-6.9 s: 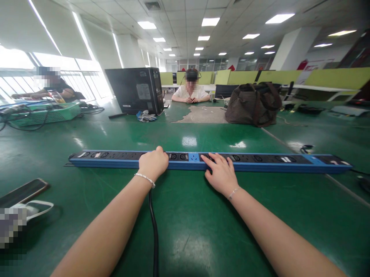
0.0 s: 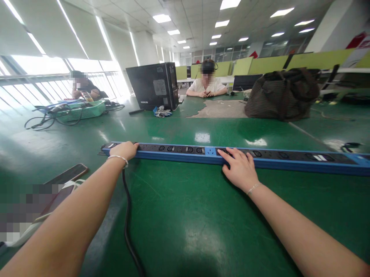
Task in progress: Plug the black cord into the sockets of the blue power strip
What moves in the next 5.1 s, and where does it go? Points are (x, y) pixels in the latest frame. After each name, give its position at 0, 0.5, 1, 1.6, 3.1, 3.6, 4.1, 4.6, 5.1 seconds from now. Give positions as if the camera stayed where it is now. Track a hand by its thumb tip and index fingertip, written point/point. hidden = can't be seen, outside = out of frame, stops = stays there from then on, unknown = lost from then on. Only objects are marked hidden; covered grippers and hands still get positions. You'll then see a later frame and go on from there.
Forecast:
black power cord with plug: (129, 206) (129, 202) (131, 201) (133, 200) (135, 200) (142, 199) (150, 199) (161, 198) (166, 201)

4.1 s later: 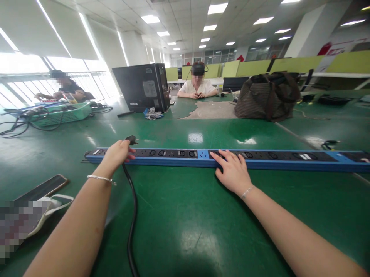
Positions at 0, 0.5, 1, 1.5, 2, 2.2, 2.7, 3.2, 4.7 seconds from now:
black power cord with plug: (141, 211) (152, 209) (159, 211) (158, 212) (156, 214) (158, 214) (158, 211) (158, 211) (164, 209)

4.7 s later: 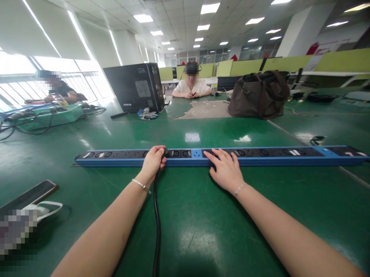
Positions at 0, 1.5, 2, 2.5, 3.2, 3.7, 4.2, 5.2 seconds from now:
black power cord with plug: (157, 211) (191, 209) (193, 209) (193, 209) (206, 213) (201, 210) (203, 211) (201, 205)
left hand: (163, 148)/(164, 147) (193, 147)/(195, 145) (196, 148)/(195, 145) (186, 156)/(186, 153) (188, 162)/(186, 153) stops
right hand: (213, 166)/(205, 153) (212, 166)/(204, 154) (210, 158)/(204, 147) (195, 146)/(193, 147) (197, 149)/(196, 147) (194, 151)/(194, 150) stops

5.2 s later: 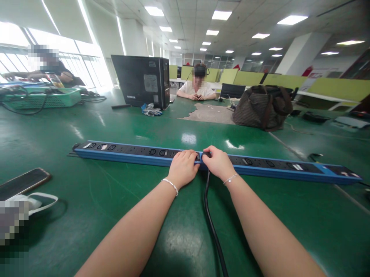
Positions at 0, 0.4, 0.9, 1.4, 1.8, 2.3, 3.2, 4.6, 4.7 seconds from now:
black power cord with plug: (207, 211) (207, 213) (218, 205) (206, 210) (192, 211) (161, 205) (162, 209) (166, 210) (165, 210)
left hand: (198, 165)/(198, 156) (198, 165)/(198, 157) (198, 165)/(197, 157) (197, 152)/(198, 151) (205, 158)/(204, 161) (172, 142)/(168, 144) (176, 151)/(171, 149) stops
right hand: (205, 156)/(203, 153) (205, 156)/(204, 152) (217, 142)/(216, 139) (208, 151)/(205, 146) (200, 150)/(199, 151) (221, 153)/(218, 152) (221, 154)/(217, 155) (214, 156)/(209, 154) (214, 156)/(209, 155)

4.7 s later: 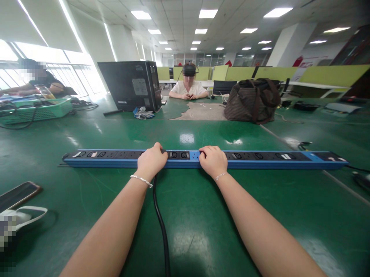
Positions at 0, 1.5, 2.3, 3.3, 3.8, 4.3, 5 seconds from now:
black power cord with plug: (158, 211) (109, 208) (97, 216) (98, 218) (100, 218) (102, 217) (111, 217)
left hand: (165, 152)/(161, 151) (109, 142)/(101, 143) (106, 150)/(102, 149) (112, 151)/(106, 150) (112, 152)/(106, 151) (112, 151)/(106, 151) (109, 150)/(104, 150)

